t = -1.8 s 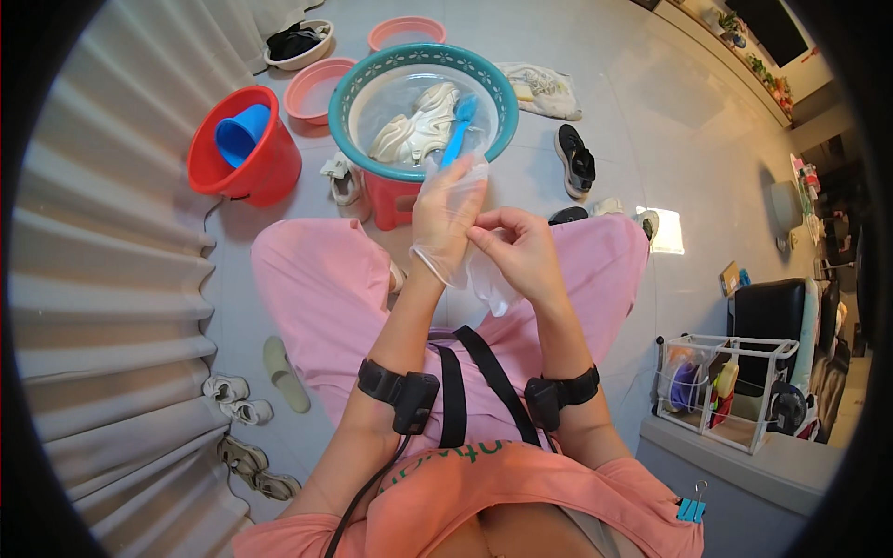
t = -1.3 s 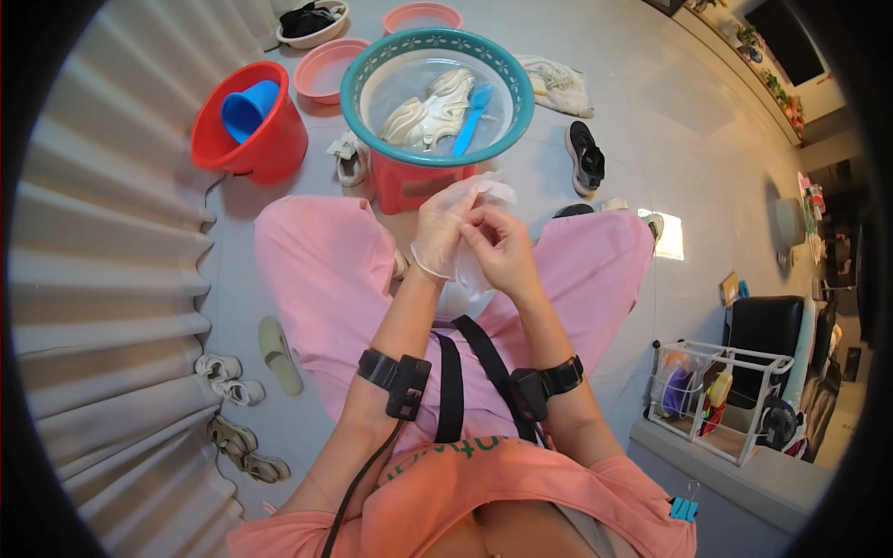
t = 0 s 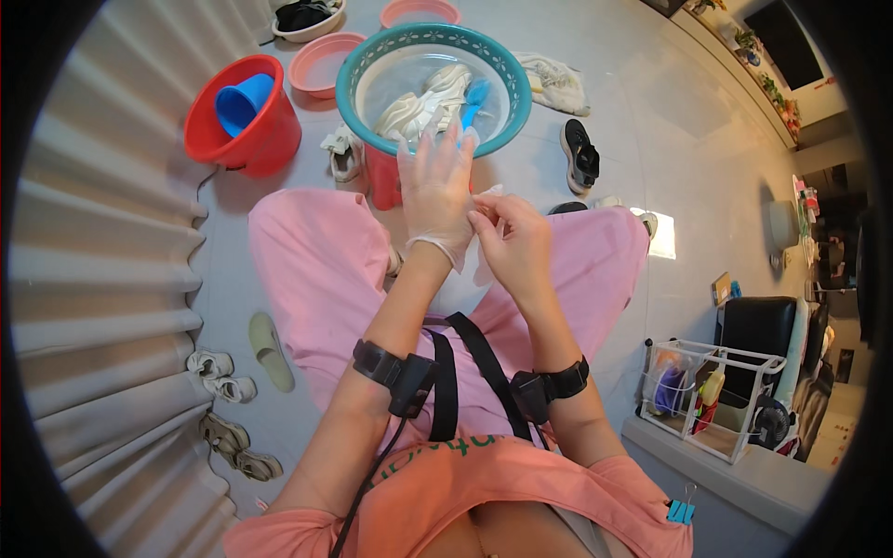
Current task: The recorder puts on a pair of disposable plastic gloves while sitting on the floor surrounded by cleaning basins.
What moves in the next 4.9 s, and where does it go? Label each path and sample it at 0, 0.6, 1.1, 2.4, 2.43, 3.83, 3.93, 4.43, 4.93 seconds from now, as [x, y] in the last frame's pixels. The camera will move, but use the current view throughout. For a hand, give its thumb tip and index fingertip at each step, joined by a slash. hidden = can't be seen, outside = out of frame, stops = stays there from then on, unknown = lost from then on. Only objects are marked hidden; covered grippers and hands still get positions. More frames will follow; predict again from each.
translucent disposable glove: [465, 283] [468, 272] [474, 266] [472, 285] [471, 284] [522, 244] [521, 243] [534, 254] [528, 264]
left hand: [480, 187]/[468, 138] [478, 160]/[485, 139] [471, 157]/[489, 133] [434, 154]/[508, 158] [434, 154]/[510, 159] [517, 252]/[524, 173] [514, 253]/[531, 173] [512, 265]/[550, 196] [535, 286]/[548, 191]
right hand: [475, 214]/[481, 207] [482, 217]/[485, 204] [478, 213]/[479, 210] [476, 222]/[473, 203] [476, 222]/[472, 204] [519, 193]/[520, 190] [522, 195]/[522, 192] [533, 209]/[525, 200] [522, 218]/[517, 208]

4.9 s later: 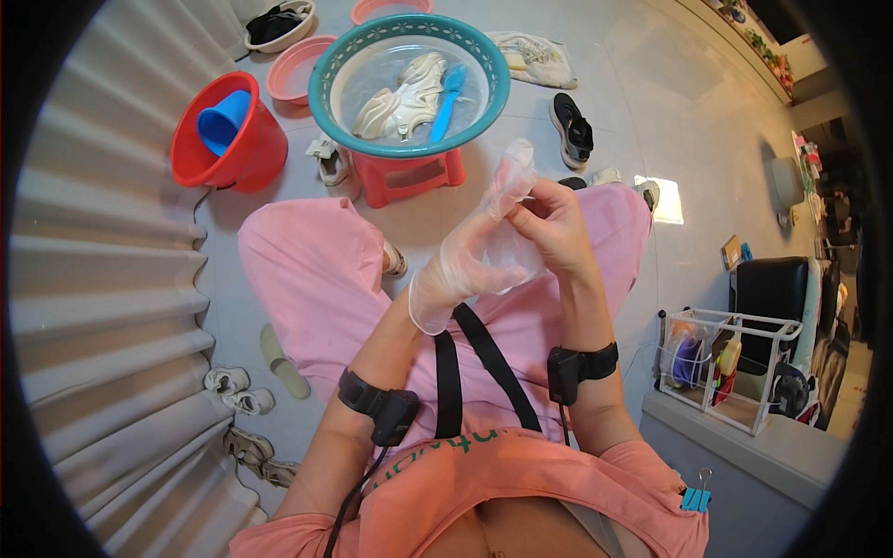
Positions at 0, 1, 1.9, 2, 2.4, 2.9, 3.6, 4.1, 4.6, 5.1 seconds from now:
translucent disposable glove: [516, 254] [522, 247] [523, 257] [523, 257] [514, 263] [554, 248] [556, 246] [539, 256] [504, 258] [508, 261]
left hand: [524, 277]/[529, 174] [505, 243]/[516, 171] [531, 281]/[543, 193] [533, 285]/[542, 193] [536, 301]/[536, 192] [504, 242]/[548, 209] [501, 251]/[538, 229] [526, 299]/[551, 222] [455, 220]/[467, 160] [424, 205]/[467, 171]
right hand: [505, 206]/[499, 196] [524, 197]/[526, 186] [508, 214]/[501, 207] [507, 217]/[501, 209] [500, 222]/[500, 215] [545, 195]/[542, 187] [562, 184]/[551, 178] [529, 203]/[520, 194] [491, 191]/[494, 192] [494, 207]/[486, 193]

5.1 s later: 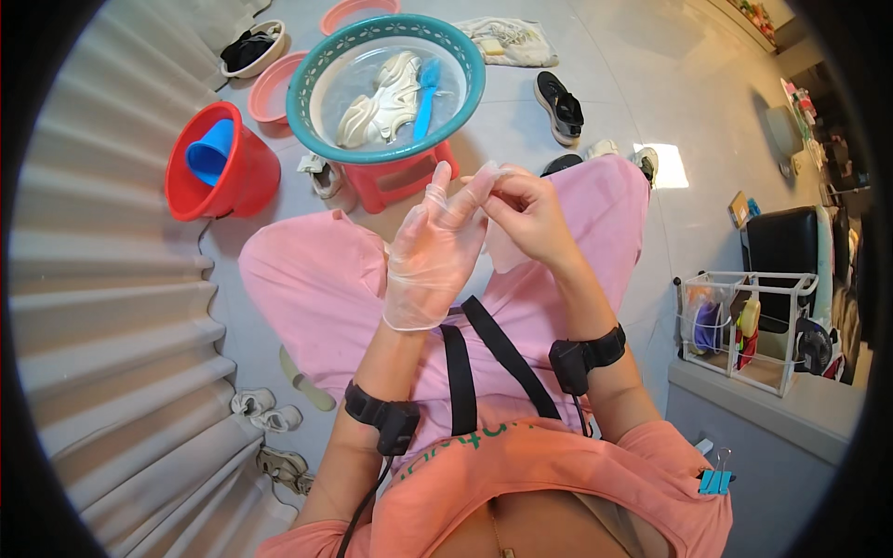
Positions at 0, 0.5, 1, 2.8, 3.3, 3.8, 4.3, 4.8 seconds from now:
translucent disposable glove: [504, 251] [512, 255] [494, 265] [479, 275] [481, 274] [489, 256] [509, 270] [489, 272]
left hand: [405, 208]/[448, 166] [408, 201]/[447, 165] [466, 224]/[489, 187] [462, 221]/[488, 181] [426, 217]/[459, 157] [523, 288]/[464, 157] [486, 222]/[479, 157] [466, 204]/[466, 149]
right hand: [482, 198]/[472, 185] [482, 197]/[480, 192] [481, 217]/[477, 213] [474, 226]/[468, 220] [470, 215]/[467, 209] [474, 224]/[476, 211] [487, 229]/[487, 219] [474, 219]/[474, 217]

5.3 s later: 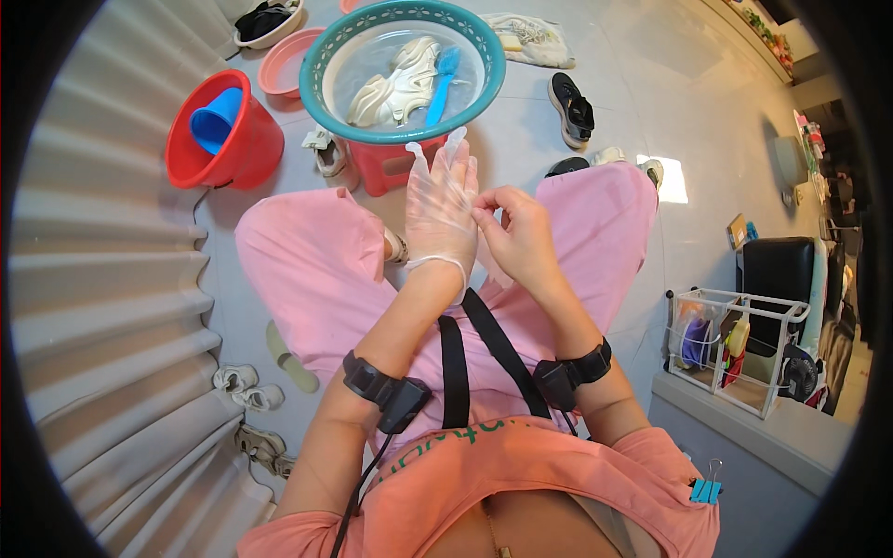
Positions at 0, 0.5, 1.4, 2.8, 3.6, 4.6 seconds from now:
translucent disposable glove: [494, 265] [512, 247] [495, 262] [488, 261] [486, 258] [500, 259]
left hand: [468, 202]/[468, 157] [466, 198]/[482, 155] [459, 201]/[469, 154] [416, 175]/[484, 147] [390, 178]/[438, 133] [378, 168]/[431, 126]
right hand: [477, 211]/[480, 202] [492, 197]/[485, 191] [486, 212]/[490, 208] [485, 202]/[487, 193] [474, 217]/[478, 205] [482, 211]/[483, 207]

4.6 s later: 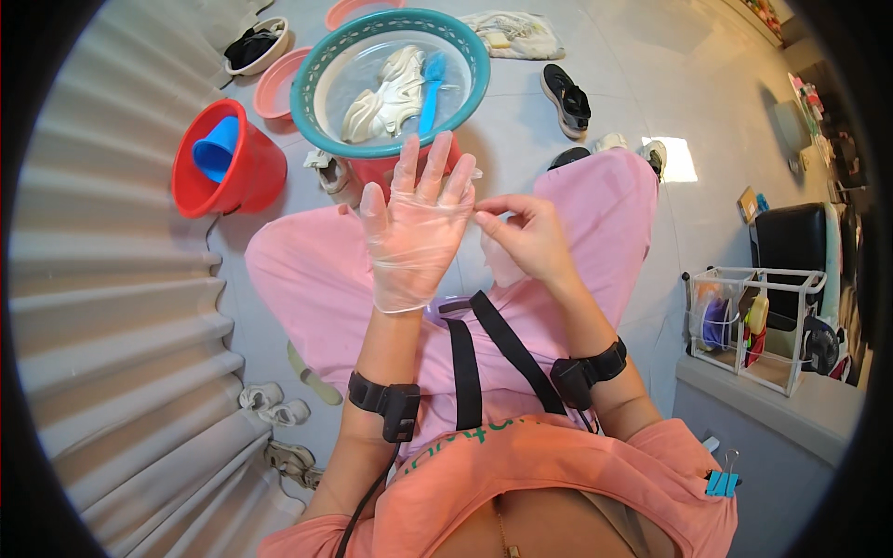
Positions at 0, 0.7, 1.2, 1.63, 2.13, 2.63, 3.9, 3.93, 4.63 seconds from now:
translucent disposable glove: [501, 259] [476, 271] [471, 268] [476, 275] [459, 297] [457, 262] hidden hidden [442, 224]
left hand: [366, 185]/[414, 137] [378, 185]/[423, 135] [412, 191]/[432, 113] [368, 183]/[411, 126] [340, 168]/[401, 104] [372, 161]/[395, 125] [336, 179]/[362, 144] [334, 179]/[362, 142] [317, 160]/[334, 116]
right hand: [478, 214]/[479, 209] [468, 239]/[472, 240] [462, 212]/[467, 207] [469, 221]/[473, 219] [450, 260]/[448, 253] [433, 270]/[440, 225] [423, 258]/[427, 255] [421, 260]/[425, 257] [416, 243]/[421, 244]

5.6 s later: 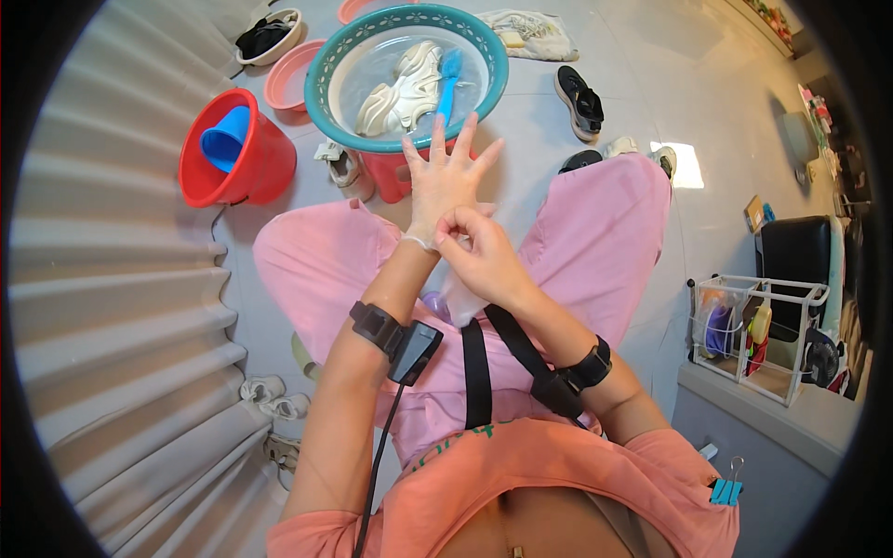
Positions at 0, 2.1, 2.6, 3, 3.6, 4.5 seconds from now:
translucent disposable glove: [462, 297] [542, 253] [547, 285] [532, 287] [510, 291] [482, 279]
left hand: [479, 181]/[500, 145] [524, 213]/[573, 194] [544, 247]/[604, 241] [561, 279]/[608, 230] [533, 181]/[489, 97] [414, 103]/[459, 83]
right hand: [438, 238]/[438, 230] [527, 194]/[503, 169] [544, 236]/[505, 208] [516, 196]/[490, 180] [505, 236]/[493, 216] [462, 256]/[467, 235]

